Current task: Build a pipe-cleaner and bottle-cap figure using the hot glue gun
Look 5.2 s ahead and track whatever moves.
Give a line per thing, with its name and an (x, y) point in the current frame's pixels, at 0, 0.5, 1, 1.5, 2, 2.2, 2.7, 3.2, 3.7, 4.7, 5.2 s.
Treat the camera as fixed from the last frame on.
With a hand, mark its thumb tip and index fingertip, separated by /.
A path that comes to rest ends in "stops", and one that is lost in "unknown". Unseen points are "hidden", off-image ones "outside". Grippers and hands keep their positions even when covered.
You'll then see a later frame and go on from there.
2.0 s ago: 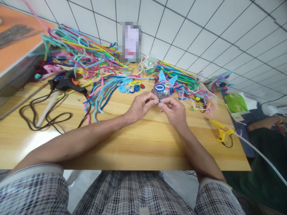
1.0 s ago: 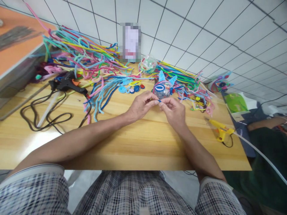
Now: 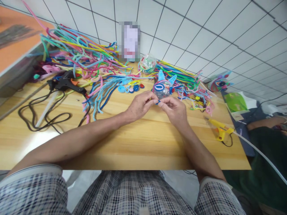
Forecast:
left hand: (157, 100)/(156, 103) (157, 102)/(155, 104) (159, 100)/(154, 103) (157, 99)/(153, 102) (159, 98)/(153, 101) (158, 98)/(153, 101) (158, 100)/(154, 103) (161, 104)/(156, 107) (159, 100)/(153, 104) (160, 99)/(152, 104) (161, 101)/(156, 100)
right hand: (159, 103)/(160, 104) (159, 103)/(158, 106) (158, 102)/(157, 100) (155, 103)/(157, 96) (158, 102)/(155, 97) (158, 102)/(155, 97) (159, 101)/(157, 98) (161, 99)/(160, 102) (156, 102)/(158, 100) (156, 104)/(155, 100) (158, 104)/(157, 98)

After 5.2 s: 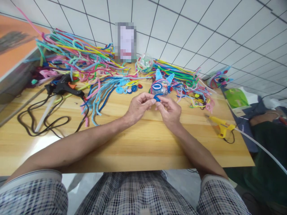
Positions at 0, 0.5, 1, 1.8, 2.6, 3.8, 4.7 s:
dark blue pipe cleaner: (157, 99) (157, 99) (156, 105) (155, 102) (156, 104) (155, 101) (155, 101)
left hand: (159, 100)/(154, 100) (159, 100)/(152, 101) (156, 103)/(153, 105) (159, 105)/(154, 103) (157, 105)/(154, 106) (159, 105)/(153, 103) (155, 104)/(150, 106)
right hand: (156, 103)/(155, 98) (156, 103)/(155, 98) (157, 101)/(155, 102) (158, 101)/(157, 102) (159, 100)/(159, 103) (156, 100)/(157, 102) (155, 100)/(156, 103)

